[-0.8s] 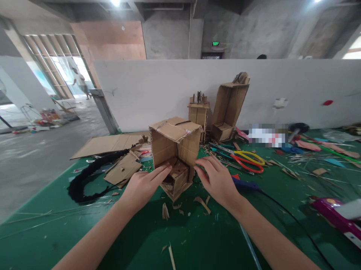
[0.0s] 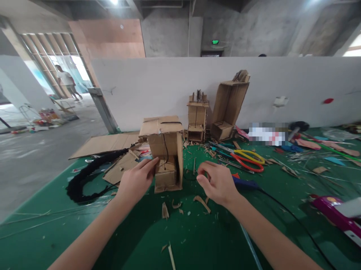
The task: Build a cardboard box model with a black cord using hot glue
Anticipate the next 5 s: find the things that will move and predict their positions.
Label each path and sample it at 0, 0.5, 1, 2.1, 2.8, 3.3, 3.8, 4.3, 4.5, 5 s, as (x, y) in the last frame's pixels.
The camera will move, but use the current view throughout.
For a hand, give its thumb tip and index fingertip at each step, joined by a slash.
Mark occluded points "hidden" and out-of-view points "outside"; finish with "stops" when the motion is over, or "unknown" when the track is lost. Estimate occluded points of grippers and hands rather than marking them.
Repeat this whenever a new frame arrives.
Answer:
blue hot glue gun: (243, 183) (243, 183) hidden hidden (230, 180) (200, 204) (185, 187) (188, 176) stops
thin black cord: (172, 123) (172, 123) (176, 129) (182, 124) stops
left hand: (150, 169)/(158, 159) (148, 157)/(148, 152) (105, 120)/(115, 117) (159, 157)/(156, 170) (160, 174)/(161, 161) (166, 177)/(162, 166) (163, 176)/(161, 168) stops
right hand: (195, 173)/(200, 178) (189, 129)/(182, 118) (180, 139)/(177, 140) (196, 166)/(194, 166) (242, 183)/(236, 177) (209, 204)/(203, 198) (192, 191)/(191, 186) (183, 183)/(183, 180) (182, 183)/(183, 181) (181, 183)/(181, 179)

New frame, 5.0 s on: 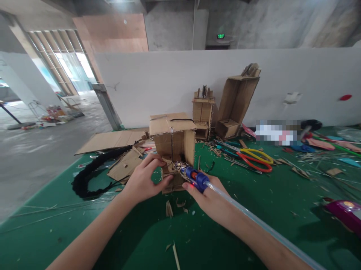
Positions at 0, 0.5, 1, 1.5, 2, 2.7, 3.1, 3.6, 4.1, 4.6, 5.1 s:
blue hot glue gun: (195, 178) (197, 178) (206, 182) (216, 185) (215, 186) (214, 188) (215, 187) (214, 188) (213, 189) (211, 191) (210, 193)
left hand: (168, 175)/(165, 167) (169, 175)/(166, 166) (173, 176)/(172, 163) (174, 175)/(172, 163) (175, 176)/(172, 165) (174, 175)/(172, 162) (174, 175)/(171, 158) (171, 179)/(165, 150) (144, 151)/(146, 150) (148, 152)/(137, 132) (150, 155)/(150, 144)
right hand: (187, 182)/(186, 177) (188, 184)/(192, 186) (195, 185)/(199, 188) (202, 186)/(209, 192) (201, 188)/(208, 193) (201, 190)/(209, 194) (201, 189)/(208, 194) (201, 190)/(208, 194) (200, 192)/(207, 194) (199, 193)/(208, 199) (198, 196)/(205, 199)

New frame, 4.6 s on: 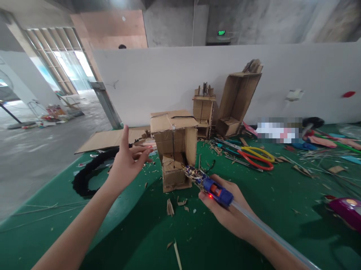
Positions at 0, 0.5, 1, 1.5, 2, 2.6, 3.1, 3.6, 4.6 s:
open-front cardboard box model: (175, 149) (175, 149) (175, 149) (175, 149) (175, 149) (184, 152) stops
blue hot glue gun: (213, 189) (211, 191) (211, 191) (210, 192) (209, 192) (222, 186) (240, 182) (212, 182) (209, 182)
left hand: (149, 151)/(136, 131) (150, 153)/(150, 142) (146, 149)/(147, 149) (144, 143)/(146, 157) (158, 162)/(148, 136) (166, 169)/(167, 158) (149, 148)/(149, 150) (168, 181)/(168, 180) (171, 178)/(169, 178)
right hand: (201, 192)/(209, 197) (199, 194)/(207, 197) (199, 196)/(206, 198) (198, 198)/(206, 199) (198, 198)/(206, 200) (204, 192)/(205, 190) (220, 188)/(221, 186) (200, 187)/(202, 190) (196, 182)/(196, 194)

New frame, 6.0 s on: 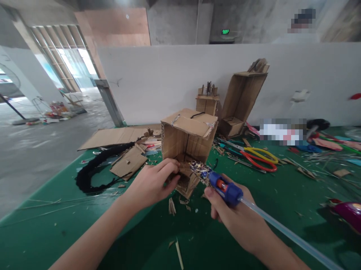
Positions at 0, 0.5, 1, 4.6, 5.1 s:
blue hot glue gun: (221, 187) (250, 179) (244, 184) (256, 179) (256, 179)
left hand: (176, 177)/(175, 174) (170, 167)/(172, 168) (161, 163)/(156, 169) (179, 178)/(179, 165) (179, 178)/(179, 163)
right hand: (204, 190)/(208, 199) (263, 188)/(259, 182) (240, 181)/(236, 177) (186, 171)/(186, 175) (193, 174)/(188, 174)

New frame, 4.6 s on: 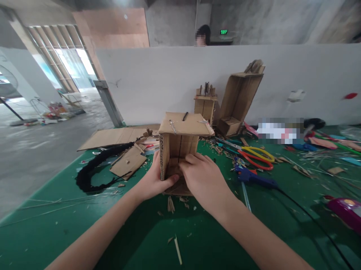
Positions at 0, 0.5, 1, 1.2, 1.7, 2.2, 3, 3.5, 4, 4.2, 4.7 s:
open-front cardboard box model: (180, 151) (181, 151) (181, 151) (180, 151) (180, 151) (173, 148) (173, 147) (185, 144) (166, 158) (165, 162) (163, 160)
thin black cord: (186, 116) (186, 116) (186, 116) (186, 116) (186, 116) (186, 116) (186, 116) (186, 116) (181, 151) (175, 157) (173, 163)
left hand: (177, 176)/(178, 164) (178, 176)/(178, 162) (178, 175)/(178, 162) (178, 175)/(178, 162) (177, 176)/(183, 162) (169, 165)/(169, 161) (154, 145)/(145, 121) (165, 124)/(179, 115) (150, 111)/(169, 108) (144, 104)/(169, 112) (143, 112)/(149, 116)
right hand: (184, 169)/(184, 173) (191, 172)/(186, 172) (196, 168)/(191, 172) (195, 165)/(192, 166) (205, 170)/(197, 163) (216, 157)/(212, 155) (192, 174)/(191, 152) (208, 159)/(211, 139) (190, 161)/(185, 155) (184, 174)/(183, 167) (163, 193)/(176, 191)

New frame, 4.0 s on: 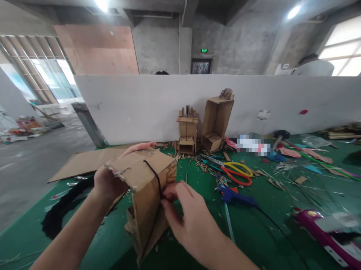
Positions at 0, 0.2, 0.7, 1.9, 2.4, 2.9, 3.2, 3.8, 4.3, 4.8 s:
open-front cardboard box model: (147, 197) (145, 201) (144, 196) (142, 168) (142, 168) (142, 168) (154, 165) (162, 170) (159, 174) (159, 174)
thin black cord: (160, 191) (153, 198) (154, 202) (139, 177) (139, 177) (139, 177) (148, 176) (154, 183) (159, 176) (170, 179)
left hand: (126, 158)/(148, 146) (120, 152)/(148, 151) (119, 157)/(128, 155) (104, 139)/(105, 138) unknown
right hand: (168, 203)/(163, 197) (161, 220)/(160, 212) (140, 245)/(155, 239) (166, 188)/(157, 186) (176, 191)/(171, 191) (167, 224)/(167, 217) (148, 214)/(136, 200) (150, 235)/(149, 231) (157, 215)/(155, 222) (188, 194)/(196, 205)

